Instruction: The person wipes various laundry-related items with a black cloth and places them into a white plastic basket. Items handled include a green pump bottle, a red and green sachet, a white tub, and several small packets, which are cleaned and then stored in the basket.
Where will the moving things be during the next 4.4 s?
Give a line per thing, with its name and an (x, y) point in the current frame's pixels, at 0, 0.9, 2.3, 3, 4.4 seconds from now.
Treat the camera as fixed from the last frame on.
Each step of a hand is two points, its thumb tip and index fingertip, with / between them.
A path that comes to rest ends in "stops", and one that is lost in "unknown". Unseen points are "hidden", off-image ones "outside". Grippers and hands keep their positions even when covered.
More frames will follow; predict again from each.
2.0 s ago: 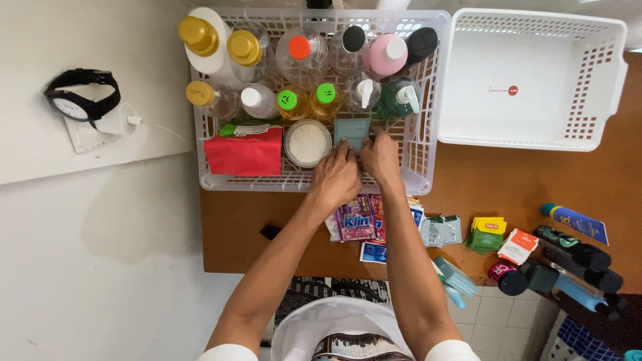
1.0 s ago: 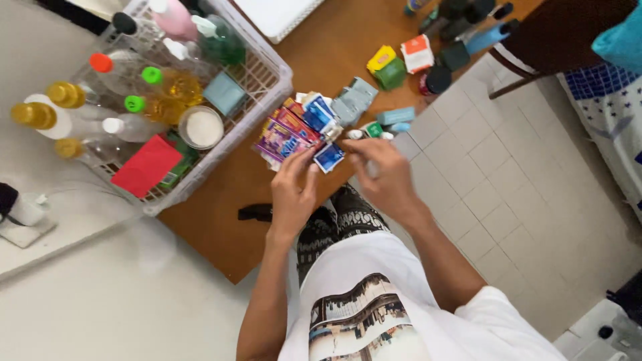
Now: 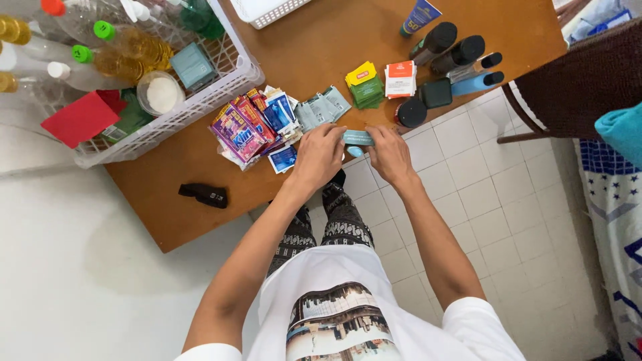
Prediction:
small light blue box: (357, 137) (180, 222) (139, 232) (151, 241) (156, 233)
black cloth: (205, 195) (205, 195) (135, 226) (143, 212) (175, 189)
left hand: (342, 142)/(344, 130) (136, 244)/(139, 239) (47, 287)/(77, 270) (61, 294)/(85, 271) (67, 283)/(72, 265)
right hand: (369, 148)/(367, 129) (192, 215)/(184, 195) (104, 295)/(60, 295) (59, 270)/(64, 253) (132, 221)/(139, 216)

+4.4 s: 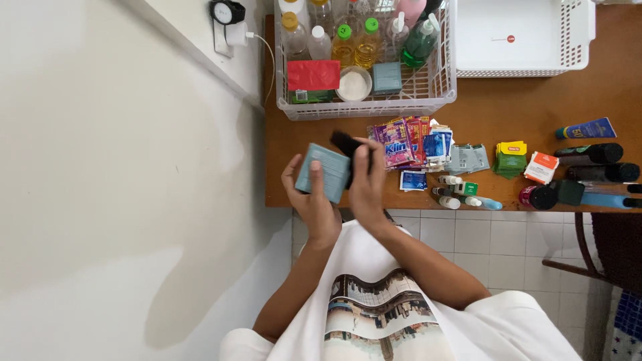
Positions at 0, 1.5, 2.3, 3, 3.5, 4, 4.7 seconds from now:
small light blue box: (324, 172) (308, 168) (323, 174) (331, 177) (332, 170) (340, 174) (312, 169)
black cloth: (348, 147) (321, 151) (332, 134) (348, 143) (344, 142) (370, 145) (320, 143)
left hand: (316, 165)/(301, 157) (281, 157)/(313, 150) (316, 163)/(323, 161) (308, 165)/(321, 167) (331, 166)/(327, 145) (340, 172)/(331, 146) (295, 160)/(296, 156)
right hand: (367, 147)/(359, 148) (308, 205)/(310, 157) (347, 156)/(350, 132) (351, 147)/(351, 136) (350, 153)/(353, 142) (379, 139)/(376, 144) (338, 175)/(320, 153)

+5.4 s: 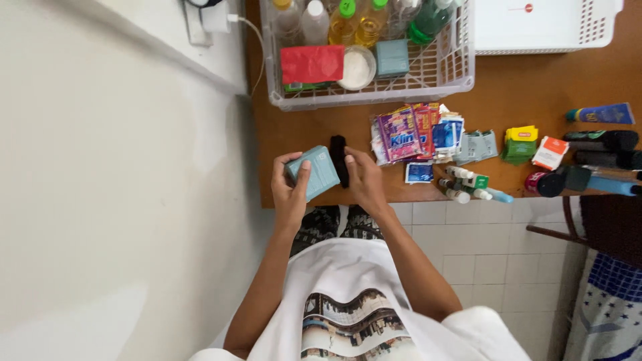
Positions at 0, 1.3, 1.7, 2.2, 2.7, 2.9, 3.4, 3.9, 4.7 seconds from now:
small light blue box: (313, 172) (384, 71) (377, 69) (380, 65) (382, 62) (396, 66) stops
left hand: (306, 163)/(300, 157) (390, 53)/(380, 38) (397, 65)/(379, 40) (398, 60)/(377, 41) (399, 57)/(379, 38) (403, 58)/(388, 40) (408, 169)/(405, 155) (417, 224)/(417, 211) (401, 156)/(389, 143)
right hand: (346, 161)/(347, 149) (406, 46)/(407, 38) (400, 43)/(404, 44) (406, 43)/(404, 37) (410, 40)/(408, 29) (423, 44)/(422, 33) (432, 184)/(433, 171) (440, 234)/(441, 224) (421, 165)/(435, 145)

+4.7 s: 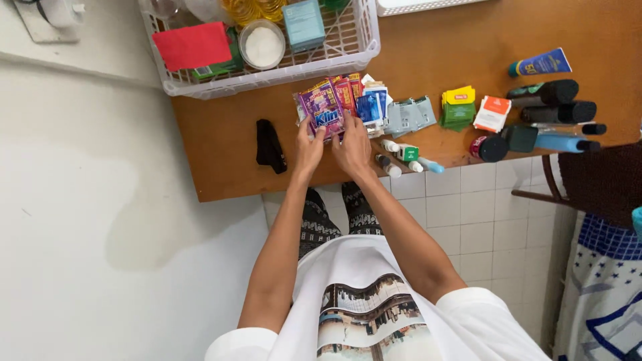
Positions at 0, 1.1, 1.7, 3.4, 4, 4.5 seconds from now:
black cloth: (269, 146) (280, 140) (245, 161) (225, 176) (244, 166) (205, 209)
purple Klin detergent sachets: (323, 110) (229, 187) (245, 195) (227, 170) (224, 212) (232, 203)
left hand: (322, 126)/(310, 114) (195, 187)/(210, 177) (189, 190)/(224, 176) (153, 213)/(195, 183) (172, 224)/(210, 177) (169, 230)/(233, 186)
right hand: (335, 133)/(346, 109) (257, 176)/(253, 149) (225, 213)/(208, 203) (207, 251)/(186, 235) (218, 244)/(200, 227) (202, 237)/(216, 222)

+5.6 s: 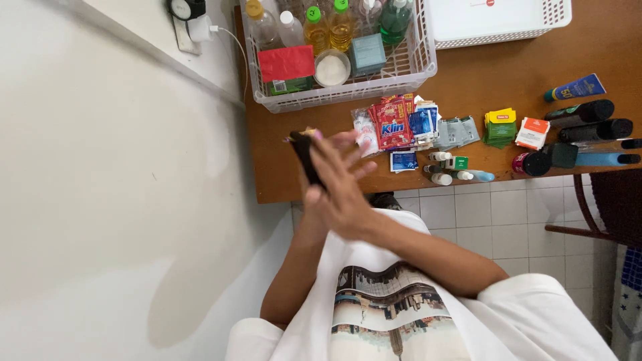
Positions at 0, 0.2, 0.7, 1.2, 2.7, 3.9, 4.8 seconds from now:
black cloth: (306, 157) (324, 186) (293, 160) (299, 126) (277, 177) (333, 130) (333, 130)
purple Klin detergent sachets: (311, 135) (293, 153) (318, 139) (288, 146) (256, 163) (422, 27) (413, 36)
left hand: (301, 149)/(339, 130) (276, 138)/(297, 131) (284, 148)/(294, 137) (257, 150)/(278, 132) (233, 144)/(267, 124) outside (404, 15)/(397, 24)
right hand: (317, 181)/(318, 140) (324, 198)/(317, 175) (319, 179)/(303, 155) (309, 163)/(298, 137) (300, 192)/(282, 179) (445, 2)/(445, 6) (426, 9)/(430, 15)

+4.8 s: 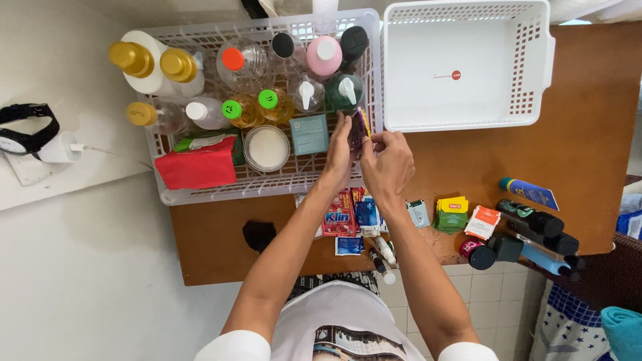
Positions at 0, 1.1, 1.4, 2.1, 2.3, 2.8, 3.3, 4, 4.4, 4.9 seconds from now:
black cloth: (259, 235) (259, 235) (259, 235) (259, 235) (259, 235) (259, 235) (237, 268) (192, 339) outside outside
red Klin detergent sachets: (338, 214) (338, 214) (338, 214) (338, 214) (339, 203) (336, 203) (257, 259) (205, 300) (230, 316) outside
left hand: (346, 119)/(341, 112) (350, 120)/(368, 125) (349, 121)/(367, 123) (317, 207)/(322, 200) (328, 218)/(328, 206) (321, 219)/(329, 209) (239, 271)/(255, 263) (158, 329)/(185, 298) outside/(204, 340) outside
right hand: (366, 138)/(372, 142) (368, 137)/(376, 139) (367, 136)/(376, 137) (341, 230)/(351, 211) (339, 229)/(358, 208) (340, 227)/(347, 222) (271, 279)/(274, 273) (219, 334)/(205, 323) outside outside

